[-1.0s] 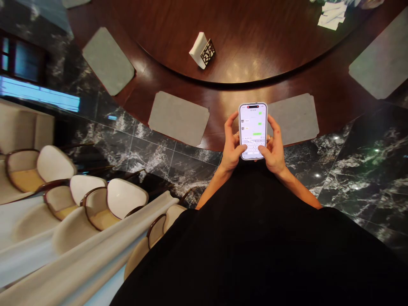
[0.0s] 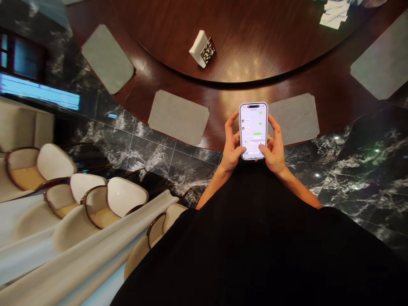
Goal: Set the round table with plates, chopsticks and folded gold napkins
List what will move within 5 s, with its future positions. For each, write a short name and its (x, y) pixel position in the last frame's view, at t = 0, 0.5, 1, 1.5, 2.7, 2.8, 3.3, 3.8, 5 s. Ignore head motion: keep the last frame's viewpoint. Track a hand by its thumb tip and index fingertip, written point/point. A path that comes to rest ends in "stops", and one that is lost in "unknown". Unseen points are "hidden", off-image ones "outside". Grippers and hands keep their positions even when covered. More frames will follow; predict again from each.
left hand: (250, 150)/(233, 109) (251, 149)/(234, 109) (250, 148)/(233, 108) (250, 144)/(232, 109) (249, 143)/(233, 107) (250, 145)/(233, 107) (250, 146)/(233, 107) (251, 140)/(231, 107) (248, 145)/(232, 110)

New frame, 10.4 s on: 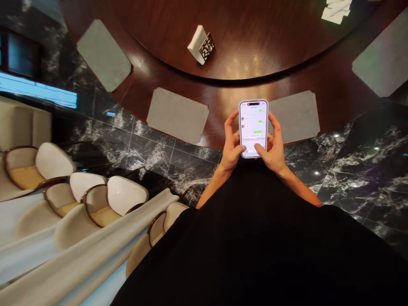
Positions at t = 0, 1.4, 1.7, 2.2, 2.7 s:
left hand: (254, 148)/(233, 107) (253, 148)/(231, 107) (253, 148)/(236, 109) (250, 147)/(236, 112) (247, 142)/(236, 111)
right hand: (249, 149)/(270, 109) (250, 147)/(270, 107) (256, 143)/(270, 109) (256, 145)/(270, 112) (255, 151)/(269, 114)

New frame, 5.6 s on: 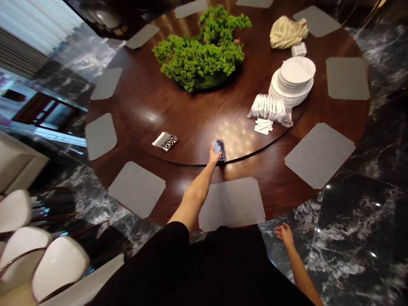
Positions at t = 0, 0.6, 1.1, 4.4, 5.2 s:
smartphone: (220, 150) (218, 154) (129, 128) stops
round wooden turntable: (214, 95) (214, 95) (217, 93) (169, 94) (169, 94)
stack of small white plates: (297, 71) (297, 71) (297, 71) (297, 71) (238, 139)
plastic bag of wrapped chopsticks: (270, 110) (270, 110) (270, 110) (168, 119) (164, 115)
bunch of small white packets: (263, 127) (263, 127) (263, 127) (161, 137) (150, 130)
left hand: (221, 153)/(216, 147) (218, 158)/(212, 152) (206, 222)/(206, 214) (168, 146)/(174, 140) (191, 133)/(198, 131)
right hand: (279, 223)/(280, 222) (272, 163)/(271, 162) (263, 143)/(262, 147) (180, 130)/(183, 130) unknown

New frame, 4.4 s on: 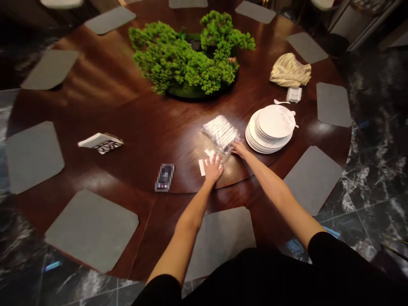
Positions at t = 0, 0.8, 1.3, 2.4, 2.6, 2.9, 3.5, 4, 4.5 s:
stack of small white plates: (275, 122) (273, 124) (269, 128) (235, 160) stops
large white plate: hidden hidden hidden (267, 128) (271, 128) (270, 129) (293, 170) (236, 232) (214, 242)
small white plate: hidden hidden hidden hidden hidden (236, 154) (215, 171) (186, 204) (182, 252)
small white plate: hidden hidden hidden hidden hidden hidden (228, 171) (214, 219) (214, 219)
bunch of small white packets: (208, 162) (198, 160) stops
left hand: (223, 166)/(221, 157) (258, 131)/(253, 130) (259, 137)/(250, 136) unknown

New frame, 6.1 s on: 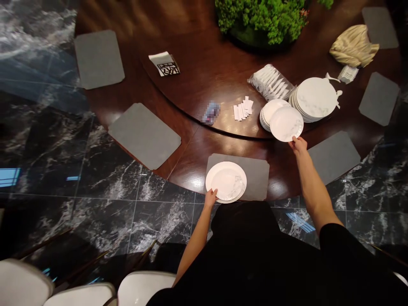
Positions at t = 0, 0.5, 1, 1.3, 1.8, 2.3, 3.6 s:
large white plate: (226, 182) (226, 182) (227, 179) (226, 178) (227, 180) (234, 175) (237, 179)
small white plate: (226, 184) (227, 182) (228, 180) (227, 178) (227, 179) (234, 174) (237, 178)
small white plate: (286, 124) (282, 118) (278, 113) stops
left hand: (219, 188)/(217, 189) (211, 192)/(212, 192) (216, 187)/(210, 189) (215, 184)/(210, 186) (212, 184)/(209, 187) (219, 181)/(215, 178) (216, 175)/(216, 177)

